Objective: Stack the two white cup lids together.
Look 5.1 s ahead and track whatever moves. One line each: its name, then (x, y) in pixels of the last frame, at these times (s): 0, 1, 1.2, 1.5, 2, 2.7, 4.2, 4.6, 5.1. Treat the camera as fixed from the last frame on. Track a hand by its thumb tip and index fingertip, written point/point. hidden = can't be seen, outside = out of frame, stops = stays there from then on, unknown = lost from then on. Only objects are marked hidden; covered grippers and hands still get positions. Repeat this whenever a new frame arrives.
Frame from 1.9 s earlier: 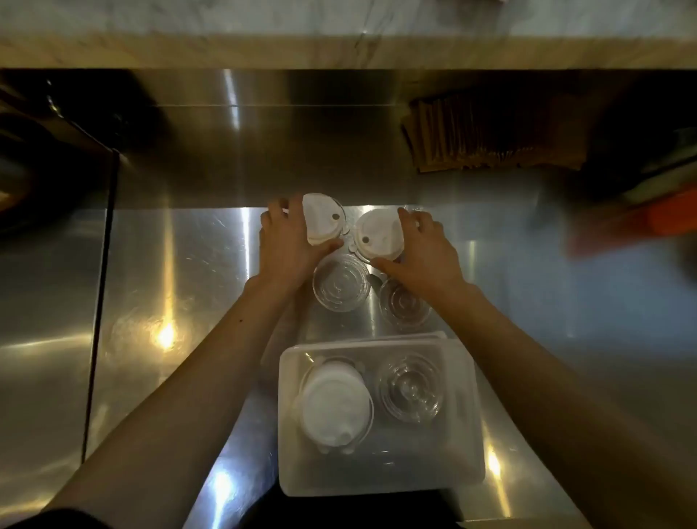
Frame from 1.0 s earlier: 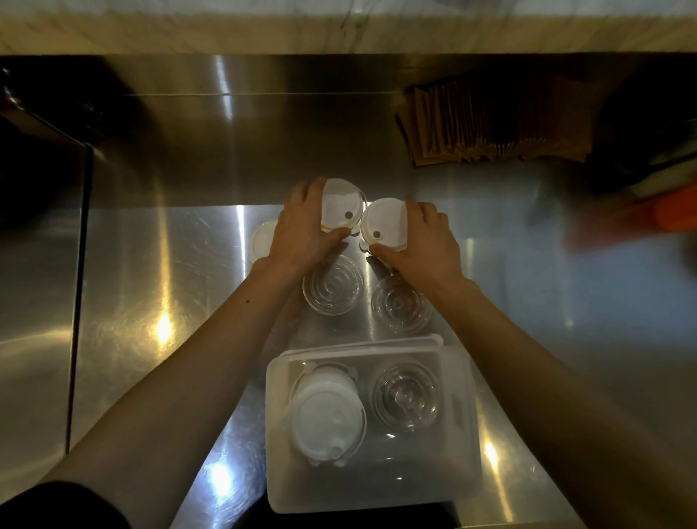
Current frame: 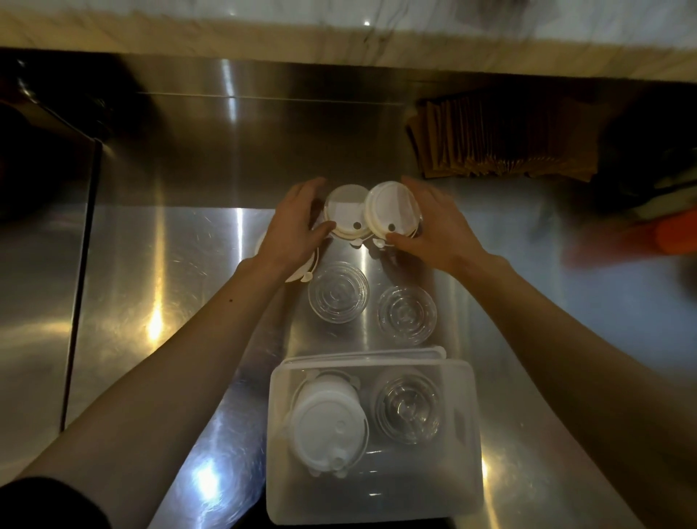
white cup lid stack: (392, 210) (352, 212) (351, 210) (352, 211) (352, 213) (345, 217) (345, 211) hidden hidden
white cup lid stack: (285, 251) (285, 251) (285, 251) (285, 251) (285, 251) (276, 263) (269, 240) (326, 212) (348, 213)
left hand: (332, 223)/(320, 182) (327, 209)/(329, 204) (327, 209)/(328, 202) (330, 209)/(330, 195) (338, 213)/(332, 197) (286, 236)/(271, 210) (287, 258)/(269, 219) (326, 234)/(315, 196) (344, 234)/(339, 195)
right hand: (386, 237)/(406, 178) (357, 237)/(353, 179) (357, 237)/(357, 181) (353, 243)/(360, 189) (351, 243)/(365, 190) (335, 257)/(347, 197) (302, 253)/(314, 210) (339, 237)/(362, 191) (347, 238)/(372, 201)

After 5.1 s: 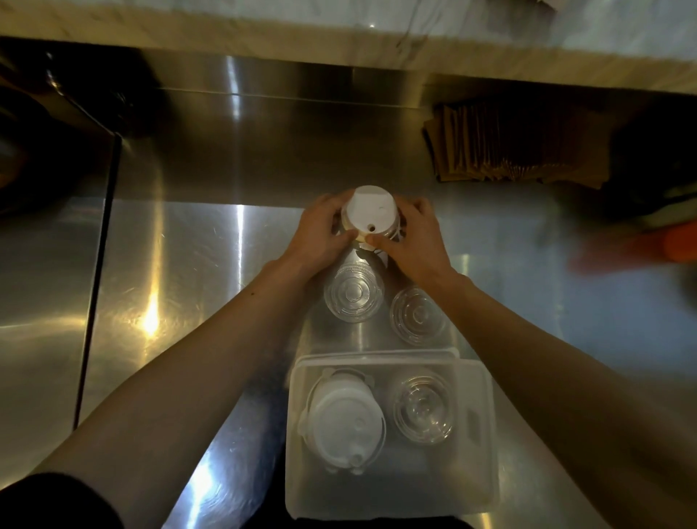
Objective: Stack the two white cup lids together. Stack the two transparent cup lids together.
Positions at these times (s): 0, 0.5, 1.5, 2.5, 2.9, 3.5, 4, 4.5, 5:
transparent cup lid: (419, 316) (419, 316) (419, 316) (419, 316) (419, 316) (419, 316) (422, 316) (421, 316) (411, 304)
left hand: (361, 234)/(357, 195) (360, 230)/(354, 195) (366, 233)/(351, 202) (356, 228)/(347, 208) (345, 227)/(334, 209) (360, 300)/(355, 272) (407, 328)/(405, 292) (420, 329)/(411, 288) (411, 313)/(390, 274)
right hand: (364, 238)/(389, 202) (367, 240)/(391, 209) (387, 223)/(389, 201) (388, 220)/(390, 206) (396, 230)/(403, 209) (416, 281)/(429, 251) (443, 314)/(452, 292) (450, 325)/(451, 311) (444, 312)/(449, 287)

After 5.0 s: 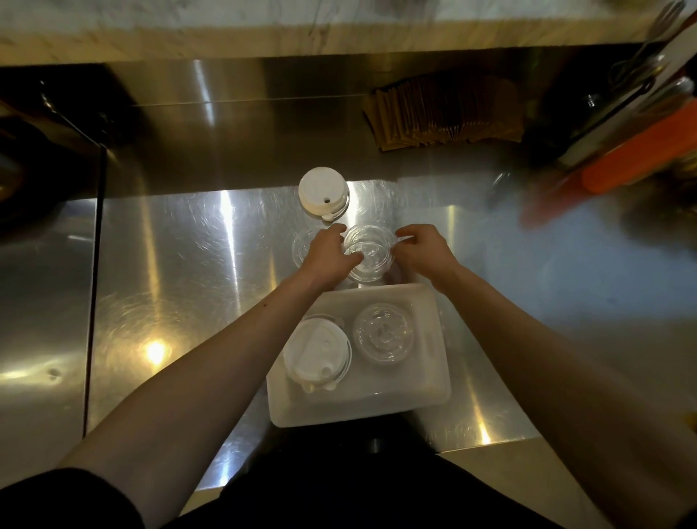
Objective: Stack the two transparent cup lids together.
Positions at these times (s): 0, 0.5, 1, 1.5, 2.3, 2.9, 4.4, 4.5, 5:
transparent cup lid: (367, 252) (324, 248) (316, 249) (316, 252) (317, 253) (317, 254) (369, 283) (377, 293) (390, 348)
left hand: (363, 254)/(344, 227) (315, 249)/(300, 228) (301, 254)/(291, 236) (299, 260)/(292, 241) (303, 262)/(293, 241) (296, 252)/(290, 241) (340, 276)/(336, 259) (348, 289)/(344, 270) (357, 335)/(353, 316)
right hand: (393, 251)/(397, 233) (345, 246)/(350, 229) (338, 248)/(342, 232) (337, 255)/(341, 238) (333, 259)/(339, 236) (335, 257)/(339, 247) (401, 272)/(403, 263) (410, 281)/(411, 271) (419, 329)/(414, 320)

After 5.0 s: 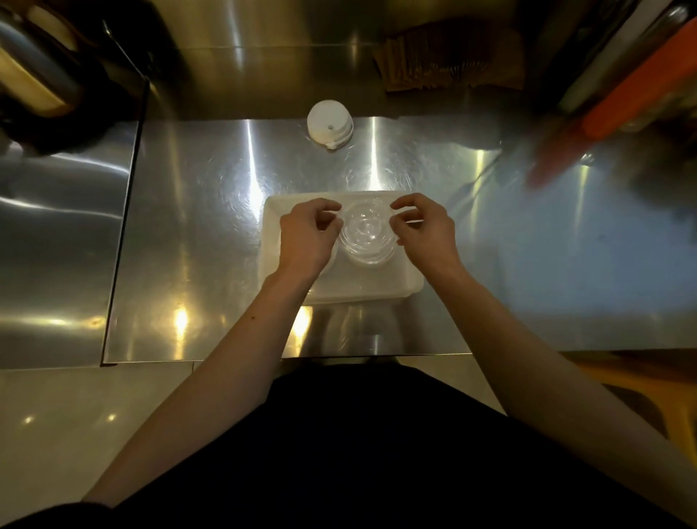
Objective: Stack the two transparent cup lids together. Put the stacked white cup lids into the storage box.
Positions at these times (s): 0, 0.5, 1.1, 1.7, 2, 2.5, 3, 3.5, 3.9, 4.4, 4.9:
left hand: (340, 219)/(339, 205) (346, 230)/(347, 211) (356, 243)/(353, 211) (354, 248)/(352, 230) (352, 242)/(351, 232) (356, 242)/(354, 232) (358, 246)/(352, 233) (358, 220)/(356, 201) (340, 186)/(334, 164) (322, 142)/(316, 124) (316, 120)/(309, 106)
right hand: (396, 218)/(392, 208) (402, 231)/(397, 218) (384, 247)/(394, 226) (380, 249)/(390, 230) (380, 249)/(390, 229) (381, 246)/(390, 223) (387, 242)/(393, 217) (384, 225)/(390, 200) (374, 196)/(379, 168) (355, 139)/(364, 114) (338, 113)/(348, 98)

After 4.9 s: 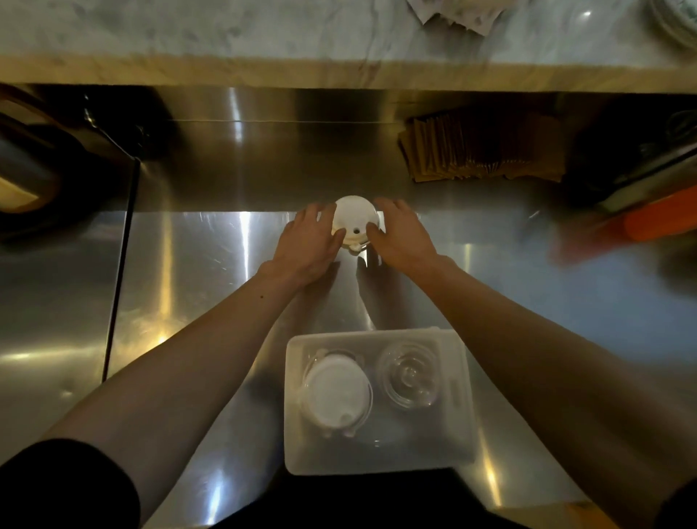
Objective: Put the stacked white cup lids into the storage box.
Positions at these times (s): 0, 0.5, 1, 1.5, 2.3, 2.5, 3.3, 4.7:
white cup lid stack: (355, 220) (353, 222) (348, 232) (349, 242) (349, 245) (352, 251) (346, 335) (335, 388)
left hand: (341, 229)/(331, 208) (336, 216)/(330, 204) (331, 224)/(325, 211) (331, 235)/(325, 220) (330, 244)/(322, 226) (331, 250)/(324, 232) (319, 346)/(313, 317) (313, 401)/(308, 373)
right hand: (368, 223)/(377, 201) (364, 217)/(370, 211) (360, 227)/(368, 221) (363, 240)/(372, 231) (368, 244)/(376, 233) (372, 250)/(378, 236) (375, 340)/(378, 318) (358, 390)/(361, 370)

